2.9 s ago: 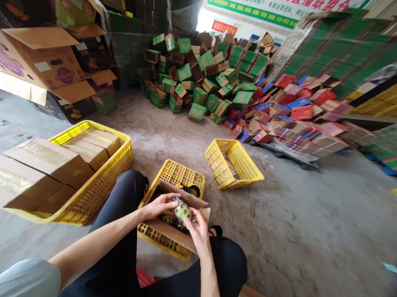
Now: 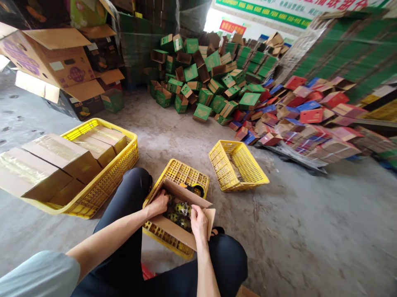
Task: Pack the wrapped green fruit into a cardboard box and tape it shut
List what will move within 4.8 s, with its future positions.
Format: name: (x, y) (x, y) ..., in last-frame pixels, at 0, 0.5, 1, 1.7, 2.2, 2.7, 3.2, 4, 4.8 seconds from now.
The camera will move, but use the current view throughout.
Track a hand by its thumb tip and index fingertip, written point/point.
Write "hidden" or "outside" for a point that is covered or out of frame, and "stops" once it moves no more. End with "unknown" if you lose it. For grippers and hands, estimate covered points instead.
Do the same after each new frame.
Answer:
plastic-wrapped green fruit: hidden hidden (180, 211) (182, 212) (182, 208) (182, 207) (185, 209) (186, 208) (190, 213)
left hand: (170, 207)/(171, 205) (166, 200)/(171, 200) (177, 204)/(174, 197) (182, 200)/(184, 204) (179, 193)/(181, 201) (179, 193)/(181, 200) (181, 195)/(185, 202) (183, 213)/(186, 202) (181, 222)/(189, 194)
right hand: (193, 209)/(190, 206) (191, 211)/(188, 209) (176, 221)/(182, 202) (184, 219)/(187, 208) (194, 213)/(192, 212) (193, 212)/(192, 208) (191, 213)/(191, 206) (192, 212)/(191, 207) (198, 211)/(196, 205)

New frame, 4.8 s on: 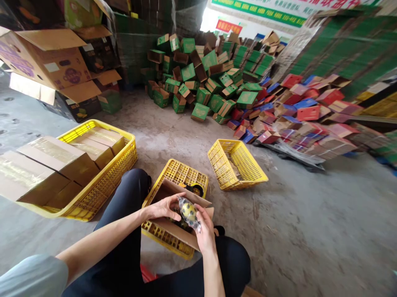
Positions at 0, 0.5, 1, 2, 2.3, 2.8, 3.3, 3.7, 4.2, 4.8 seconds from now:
plastic-wrapped green fruit: (189, 213) (184, 210) (184, 213) (187, 206) (186, 203) (187, 207) (190, 208) (187, 206) (186, 207) (186, 211)
left hand: (180, 222)/(187, 194) (181, 208)/(183, 205) (181, 198)/(183, 207) (181, 202)/(182, 205) (180, 196)/(180, 203) (180, 196)/(180, 206) (181, 213)/(186, 199) (181, 203)/(178, 209) (181, 200)/(175, 212) (180, 198)/(172, 209)
right hand: (197, 210)/(195, 204) (204, 207)/(192, 207) (195, 210)/(193, 210) (199, 209)/(195, 213) (201, 207)/(194, 207) (198, 210)/(195, 212) (200, 210)/(196, 212) (202, 209)/(198, 210) (199, 209)/(200, 204) (200, 210)/(195, 212)

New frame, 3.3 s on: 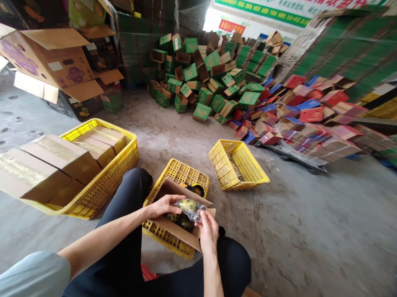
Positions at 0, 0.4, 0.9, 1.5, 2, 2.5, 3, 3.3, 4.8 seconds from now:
plastic-wrapped green fruit: (191, 209) (188, 207) (187, 207) (187, 211) (186, 211) (185, 212) (185, 210) (181, 209) hidden
left hand: (182, 213)/(187, 199) (182, 204)/(179, 209) (182, 200)/(176, 212) (182, 198)/(173, 209) (181, 201)/(179, 200) unknown
right hand: (201, 210)/(197, 212) (204, 210)/(199, 210) (200, 209)/(201, 204) (201, 210)/(197, 212) (199, 210)/(198, 207) (199, 210)/(197, 207) (189, 212)/(188, 210) (183, 215)/(181, 216) (187, 216)/(184, 220)

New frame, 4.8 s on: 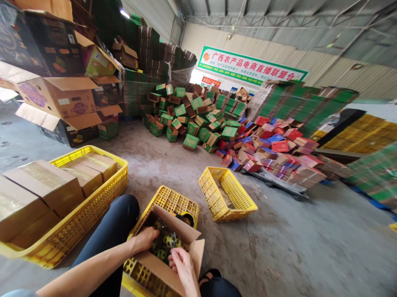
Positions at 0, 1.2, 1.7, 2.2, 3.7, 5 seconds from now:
left hand: (155, 245)/(158, 243) (168, 223)/(167, 228) (168, 217)/(164, 225) (170, 232)/(173, 232) (169, 229)/(172, 230) (167, 229)/(173, 231)
right hand: (172, 247)/(169, 253) (183, 233)/(177, 238) (187, 235)/(183, 235) unknown

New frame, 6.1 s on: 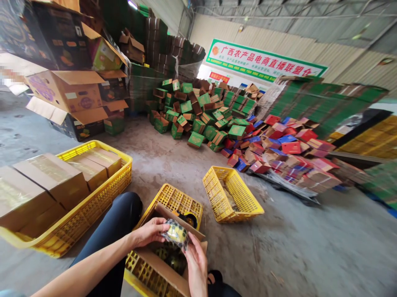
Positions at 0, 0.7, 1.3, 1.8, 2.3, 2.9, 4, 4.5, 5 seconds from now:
plastic-wrapped green fruit: (176, 235) (178, 231) (177, 234) (174, 233) (171, 240) (166, 249) (177, 234) (168, 235) (168, 243)
left hand: (170, 226)/(170, 228) (169, 227)/(172, 229) (169, 227)/(172, 226) (169, 238)/(175, 226) (169, 240)/(174, 227) (169, 240)/(173, 234) (169, 226)/(169, 234) (169, 234)/(172, 230) (169, 241)/(175, 238)
right hand: (187, 244)/(189, 232) (188, 242)/(184, 237) (187, 239)/(183, 237) (187, 239)/(185, 232) (173, 246)/(180, 228) (180, 242)/(179, 235) (187, 240)/(186, 238) (168, 249)/(164, 249) (181, 242)/(179, 242)

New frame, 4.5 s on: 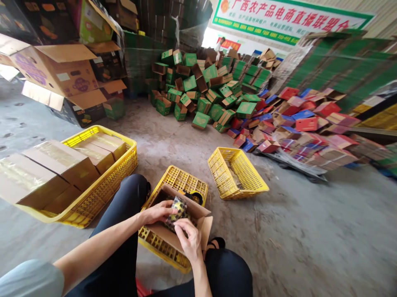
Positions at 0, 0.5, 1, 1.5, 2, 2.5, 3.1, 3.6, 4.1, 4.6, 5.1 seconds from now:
plastic-wrapped green fruit: (177, 212) (178, 219) (182, 213) (183, 215) (179, 216) (182, 214) (177, 209) (176, 221) (184, 215) (184, 216) (179, 217)
left hand: (178, 211)/(181, 208) (178, 217)/(184, 214) (178, 207)/(181, 210) (177, 199)/(180, 200) (177, 208)/(179, 203) (176, 214)/(180, 194) (178, 215)/(182, 211) (177, 227)/(184, 223) (178, 213)/(183, 209) (178, 209)/(183, 204) (178, 210)/(180, 203)
right hand: (177, 224)/(174, 224) (190, 218)/(188, 218) (197, 215)/(193, 213) (193, 217)/(193, 219) (188, 219)/(185, 216) (185, 219)/(186, 214) (181, 221)/(182, 218) (188, 217)/(187, 214) (196, 216)/(194, 212) (195, 217)/(192, 212) (193, 218)/(187, 211)

